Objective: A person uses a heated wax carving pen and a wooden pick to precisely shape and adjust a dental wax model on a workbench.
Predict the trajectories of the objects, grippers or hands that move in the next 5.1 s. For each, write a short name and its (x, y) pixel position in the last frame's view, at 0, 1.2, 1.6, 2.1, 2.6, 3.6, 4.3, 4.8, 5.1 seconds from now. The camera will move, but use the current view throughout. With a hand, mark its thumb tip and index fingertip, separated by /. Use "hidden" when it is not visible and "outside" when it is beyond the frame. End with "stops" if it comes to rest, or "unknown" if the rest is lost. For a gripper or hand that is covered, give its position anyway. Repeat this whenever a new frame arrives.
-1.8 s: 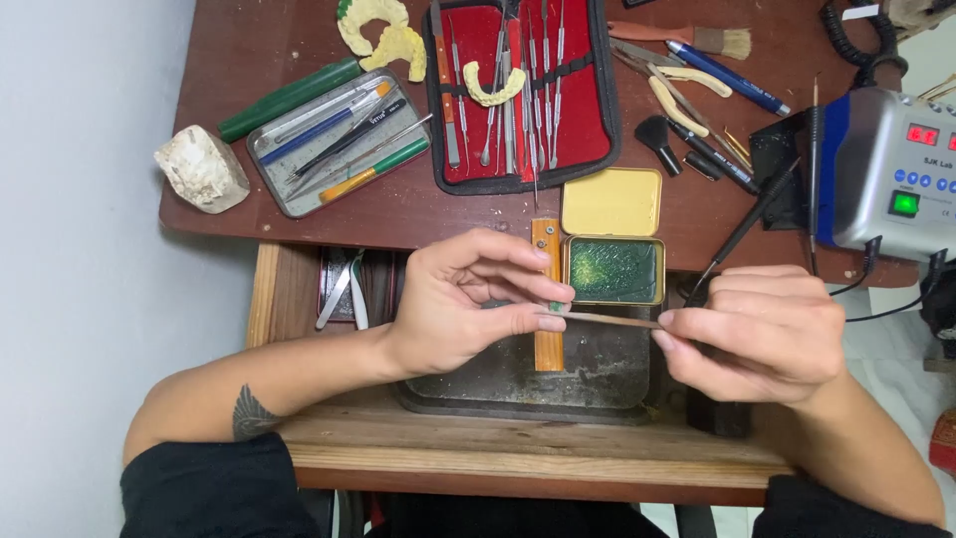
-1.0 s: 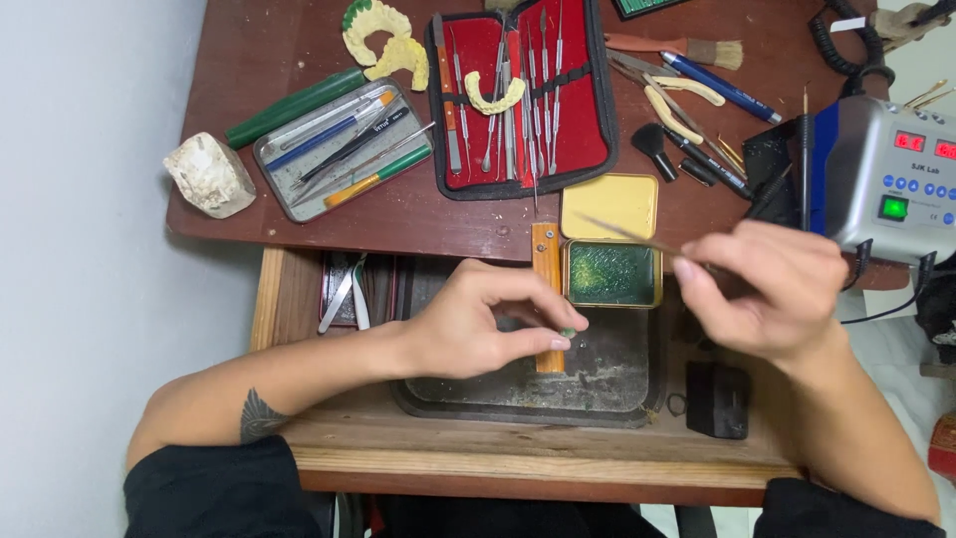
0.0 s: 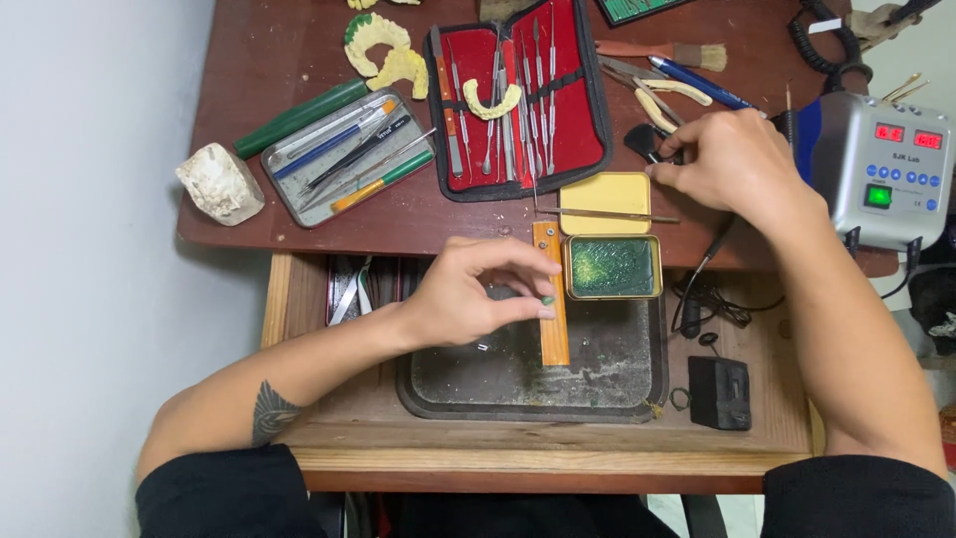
small green wax tooth: (547, 300) (537, 303) (535, 305) (533, 308) (532, 310) hidden (530, 276) (548, 304) (559, 307)
short black dusting brush: (650, 146) (595, 311) (539, 323) (537, 317) (613, 248) hidden (641, 158) stops
pale yellow dental arch model: (491, 105) (491, 105) (491, 105) (491, 105) (491, 105) (484, 107) (557, 283) (553, 300) (563, 305)
left hand: (554, 316)/(558, 274) (541, 298)/(559, 278) (537, 324)/(576, 259) (556, 334)/(568, 240) (530, 313)/(560, 240) (549, 301)/(552, 291) (552, 298)/(521, 276) (564, 344)/(547, 299) (566, 325)/(557, 302)
right hand: (655, 172)/(669, 157) (605, 326)/(610, 308) (558, 354)/(553, 331) (555, 346)/(549, 326) (623, 258)/(630, 259) (502, 140)/(494, 93) (581, 293)/(559, 268) (589, 304)/(562, 286) (601, 310)/(573, 292)

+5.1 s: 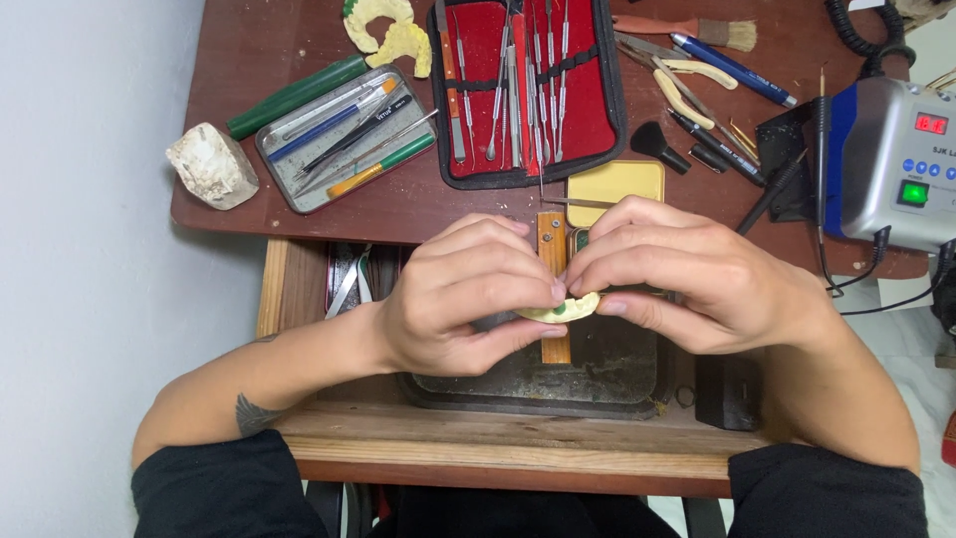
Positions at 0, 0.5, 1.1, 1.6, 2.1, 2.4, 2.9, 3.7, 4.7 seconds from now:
small green wax tooth: (559, 308) (559, 322) (557, 338) (548, 313) (539, 289) (549, 283) (537, 234) (541, 247) (542, 257)
pale yellow dental arch model: (562, 309) (561, 324) (552, 338) (544, 317) (529, 316) (522, 330) (524, 250) (528, 263) (523, 279)
black corded wax carving pen: (762, 205) (762, 205) (762, 205) (762, 205) (762, 205) (762, 205) (762, 205) (751, 222) (729, 292)
left hand: (566, 327)/(557, 302) (566, 342)/(556, 317) (558, 349)/(561, 321) (533, 357)/(537, 349) (528, 313)/(524, 274) (532, 316)/(531, 277) (520, 272)/(526, 205) (519, 282)/(533, 220) (520, 292)/(532, 231)
right hand: (605, 312)/(575, 292) (602, 323)/(575, 305) (590, 344)/(573, 329) (552, 384)/(556, 349) (567, 409)/(589, 278) (559, 410)/(552, 294) (785, 84)/(795, 73) (759, 186)/(797, 200) (732, 312)/(733, 276)

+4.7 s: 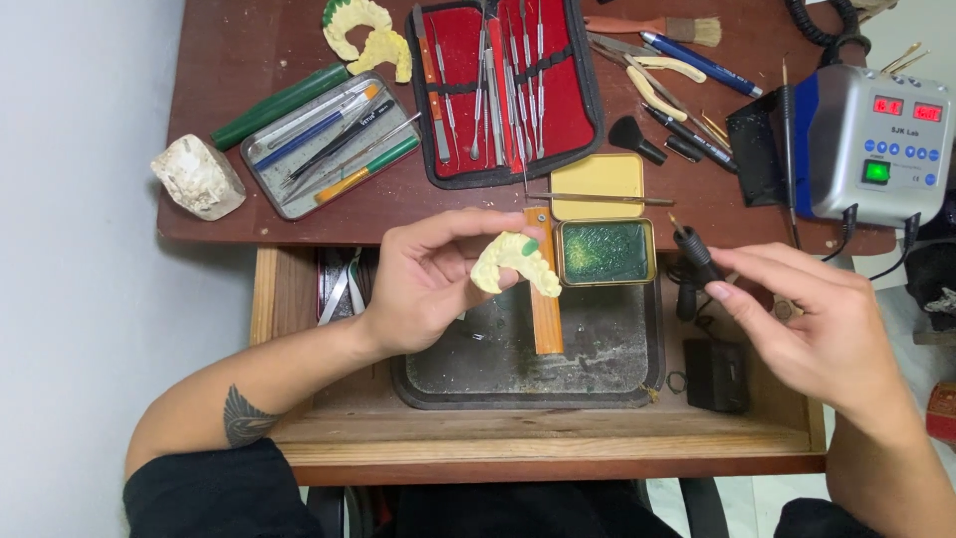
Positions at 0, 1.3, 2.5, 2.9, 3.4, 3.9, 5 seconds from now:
small green wax tooth: (530, 247) (525, 254) (549, 264) stops
pale yellow dental arch model: (514, 260) (518, 274) (541, 269) (540, 273) (540, 273) (541, 271) (545, 279)
black corded wax carving pen: (708, 266) (718, 255) (687, 237) (688, 235) (688, 234) (689, 233) (671, 261)
left hand: (511, 281)/(520, 222) (506, 287)/(516, 239) (534, 281)/(549, 241) (535, 284)/(552, 243) (534, 284)/(551, 245) (537, 284)/(550, 246) (539, 296)/(543, 256)
right hand: (714, 292)/(713, 258) (727, 267)/(723, 233) (635, 246)/(646, 236) (635, 245)/(647, 236) (636, 243)/(646, 235) (635, 243)/(647, 234) (622, 285)/(638, 264)

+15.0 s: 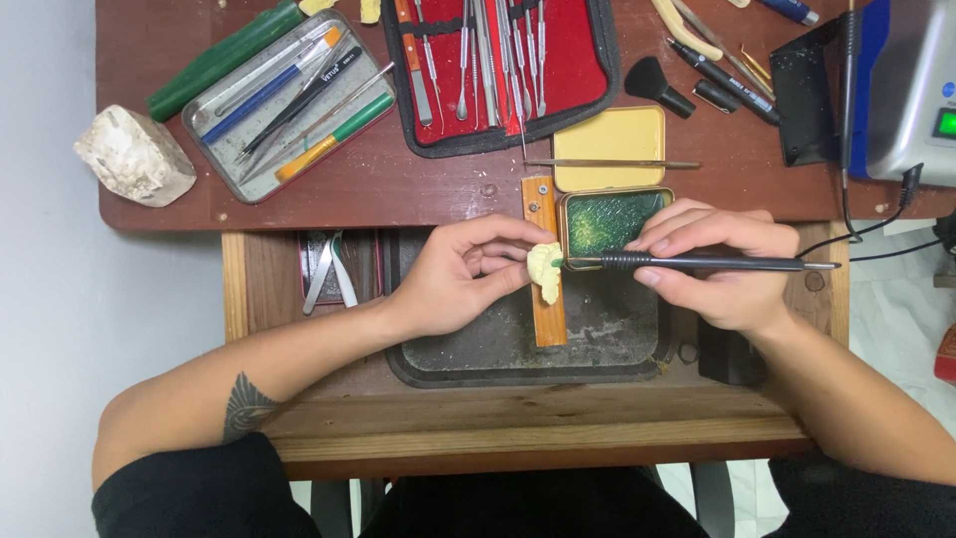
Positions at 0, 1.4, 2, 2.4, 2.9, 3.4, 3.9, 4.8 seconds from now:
small green wax tooth: (557, 263) (557, 262) (557, 263) (557, 262) (553, 262) (547, 261) (545, 282) (546, 349)
pale yellow dental arch model: (545, 271) (546, 270) (547, 268) (546, 267) (541, 258) (533, 249) (527, 272) (527, 332)
black corded wax carving pen: (702, 262) (705, 262) (701, 263) (705, 262) (709, 261) (725, 246) (730, 238) (729, 235)
left hand: (536, 273)/(549, 240) (537, 274)/(550, 241) (537, 274)/(549, 238) (537, 274)/(548, 236) (531, 259)/(547, 234) (522, 254)/(537, 239) (521, 273)/(539, 258) (516, 325)/(540, 309)
right hand: (635, 275)/(654, 252) (637, 273)/(655, 250) (634, 276)/(651, 251) (636, 274)/(655, 251) (643, 276)/(661, 250) (674, 259)/(694, 238) (683, 251)/(698, 228) (681, 247)/(697, 224)

